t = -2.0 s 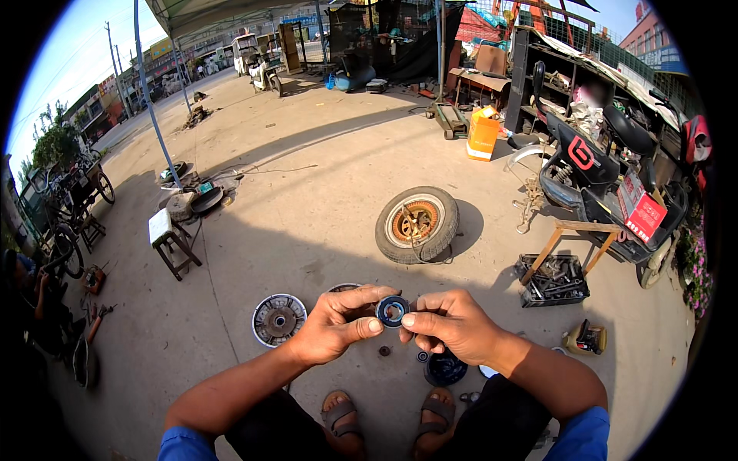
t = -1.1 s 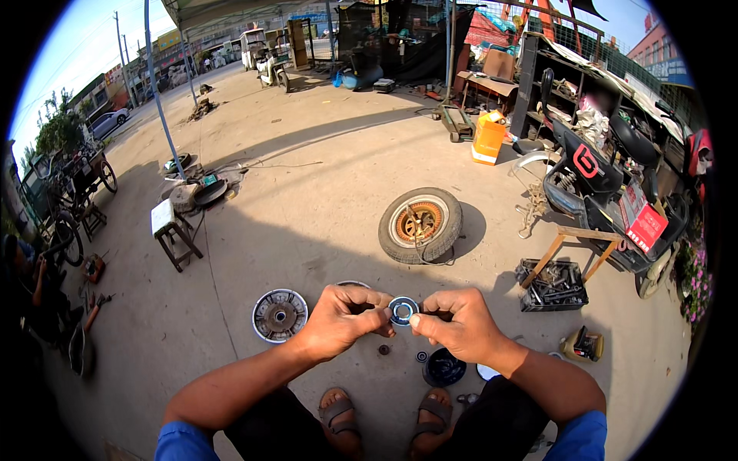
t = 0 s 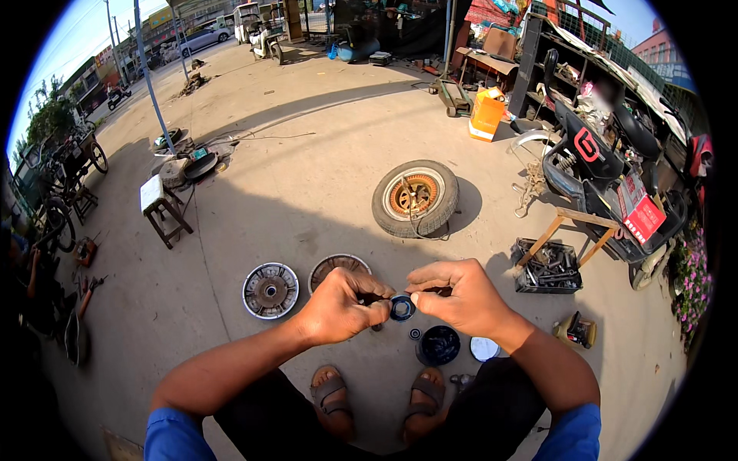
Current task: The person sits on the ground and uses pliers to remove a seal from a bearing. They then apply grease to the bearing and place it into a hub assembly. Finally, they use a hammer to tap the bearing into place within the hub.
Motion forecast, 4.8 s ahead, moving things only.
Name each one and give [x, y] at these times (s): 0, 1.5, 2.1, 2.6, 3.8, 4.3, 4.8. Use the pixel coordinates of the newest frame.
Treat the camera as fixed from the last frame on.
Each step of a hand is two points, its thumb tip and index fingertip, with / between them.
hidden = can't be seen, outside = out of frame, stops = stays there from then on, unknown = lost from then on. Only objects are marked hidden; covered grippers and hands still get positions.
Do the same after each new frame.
blue-sealed ball bearing: [400, 308] [396, 287] [393, 277] [377, 267] [378, 276] [372, 266] [357, 281]
left hand: [388, 309]/[394, 304] [379, 291]/[386, 287] [377, 280]/[384, 278] [365, 267]/[370, 262] [359, 266]/[375, 277] [352, 257]/[361, 270] [345, 245]/[345, 275]
right hand: [417, 298]/[411, 280] [410, 297]/[406, 281] [407, 290]/[402, 273] [392, 280]/[390, 264] [395, 284]/[390, 259] [452, 245]/[442, 229] [523, 362]/[518, 363]

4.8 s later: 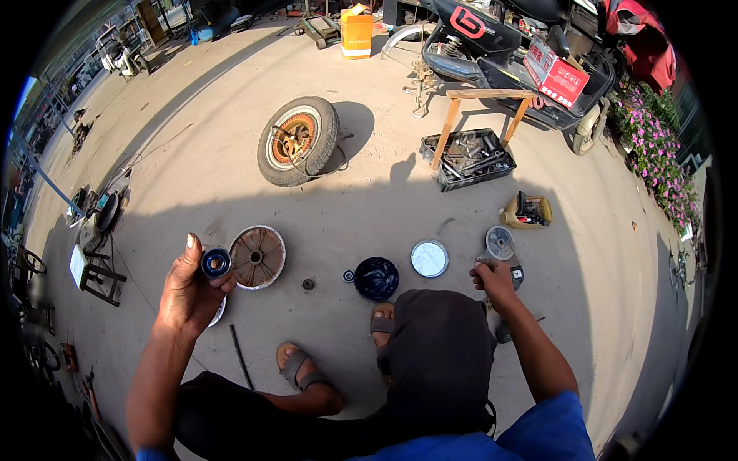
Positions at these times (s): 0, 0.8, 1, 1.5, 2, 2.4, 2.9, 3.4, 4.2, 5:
blue-sealed ball bearing: [216, 263] [163, 267] [154, 279] [192, 300] [212, 296] stops
ball-peen hammer: hidden hidden hidden hidden [253, 228] [229, 266] [222, 282] [226, 292] [224, 292] [223, 301]
left hand: [186, 233]/[203, 262] [154, 269]/[154, 281] [140, 271]/[149, 287] [188, 302]/[188, 304] [216, 304]/[213, 302] [218, 306]/[215, 307] [221, 305]/[218, 303] [216, 307]/[209, 298] [211, 309]/[196, 304] [219, 312]/[209, 320]
right hand: [474, 264]/[470, 266] [425, 333]/[432, 325] [429, 328]/[435, 320] [446, 273]/[454, 264] [262, 249]/[268, 247] [234, 283]/[241, 280] [224, 294]/[236, 289] [228, 299]/[237, 293] [225, 299]/[234, 291] [226, 305]/[233, 296]

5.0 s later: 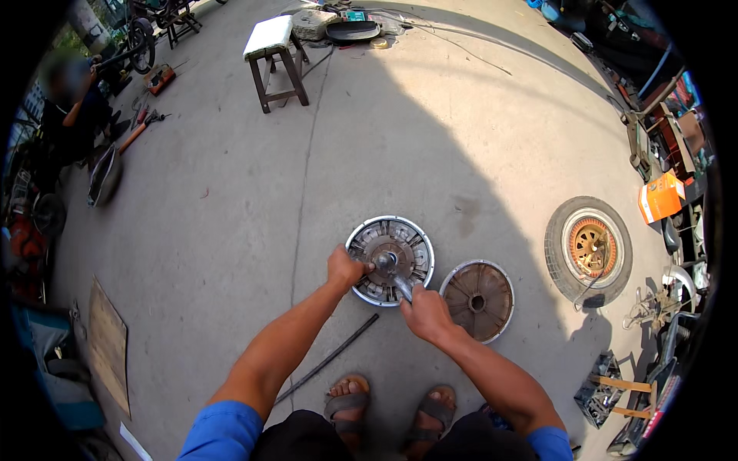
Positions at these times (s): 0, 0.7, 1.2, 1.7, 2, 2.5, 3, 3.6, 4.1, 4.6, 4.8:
ball-peen hammer: [404, 288] [416, 277] [403, 277] [415, 286] [402, 280] [416, 285] [414, 269] [408, 277] stops
right hand: [402, 298]/[417, 297] [411, 289]/[426, 291] [403, 290]/[418, 289] [412, 296]/[427, 296] [401, 290]/[417, 291] [411, 296]/[427, 296] [410, 279]/[425, 280] [404, 289]/[421, 290] [411, 290]/[426, 289] stops

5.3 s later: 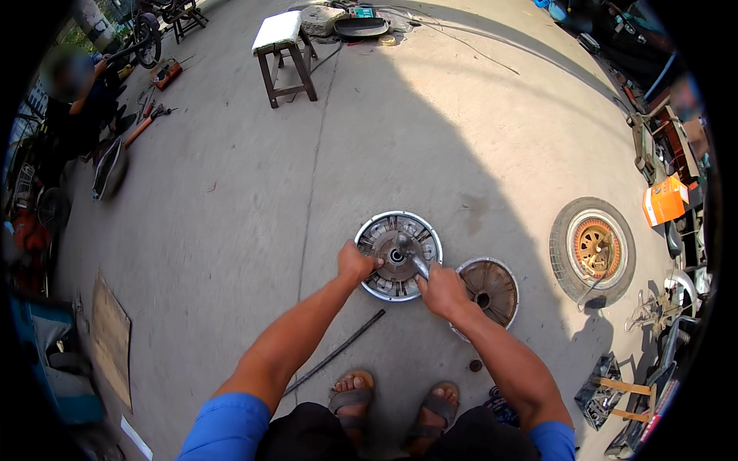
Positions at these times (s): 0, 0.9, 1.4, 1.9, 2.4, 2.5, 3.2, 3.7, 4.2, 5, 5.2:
ball-peen hammer: [421, 267] [420, 273] [417, 272] [487, 304] [547, 450] outside outside outside stops
left hand: [380, 262]/[359, 250] [381, 262]/[359, 251] [381, 261]/[360, 248] [378, 259]/[358, 247] [363, 247]/[339, 233] [355, 240]/[332, 225] [528, 422]/[541, 395] outside/[539, 450] outside/[532, 453] outside outside
right hand: [418, 278]/[433, 278] [418, 286]/[432, 286] [416, 285]/[430, 285] [469, 307]/[474, 317] [519, 451]/[520, 459] outside outside outside outside outside outside

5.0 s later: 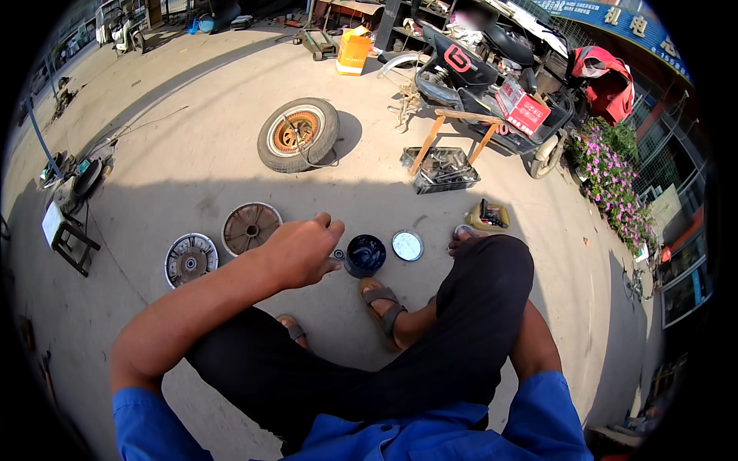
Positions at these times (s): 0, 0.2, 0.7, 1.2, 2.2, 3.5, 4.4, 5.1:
small dark steel bearing: hidden hidden hidden hidden hidden [355, 185] [338, 221] [298, 237]
black-handled scissors: [444, 333] [444, 333] [444, 333] [444, 333] [444, 333] [444, 333] hidden [427, 330]
left hand: [334, 268]/[331, 236] [332, 271]/[328, 241] [335, 279]/[333, 248] [358, 296]/[358, 277] [386, 237]/[369, 231] [341, 193]/[339, 194] [345, 222]/[343, 223] [298, 213]/[299, 236]
right hand: [461, 235]/[454, 240] [464, 231]/[454, 239] [477, 223]/[464, 236] [429, 161]/[430, 166] [509, 43]/[515, 40] [359, 173]/[356, 177] [469, 222]/[471, 230] [433, 343]/[437, 338]

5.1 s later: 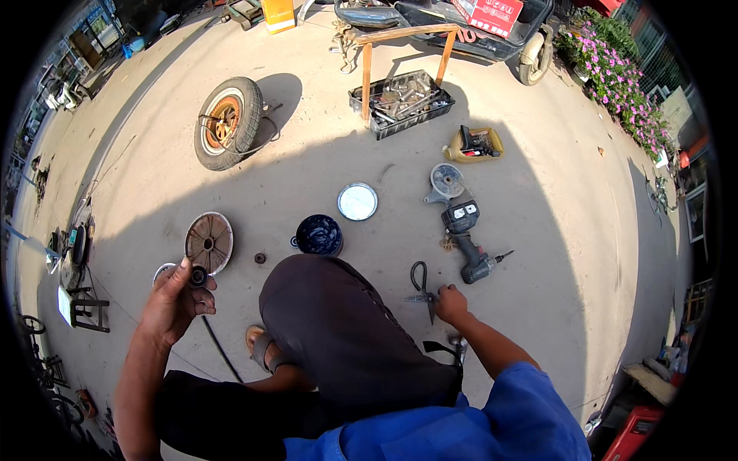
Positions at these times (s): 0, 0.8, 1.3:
small dark steel bearing: [197, 275] [159, 261] [138, 259]
black-handled scissors: [426, 294] [429, 243] [430, 191]
left hand: [183, 255]/[203, 270] [143, 253]/[156, 257] [122, 255]/[142, 256]
right hand: [436, 306]/[439, 299] [443, 289]/[442, 282] [434, 219]/[432, 207]

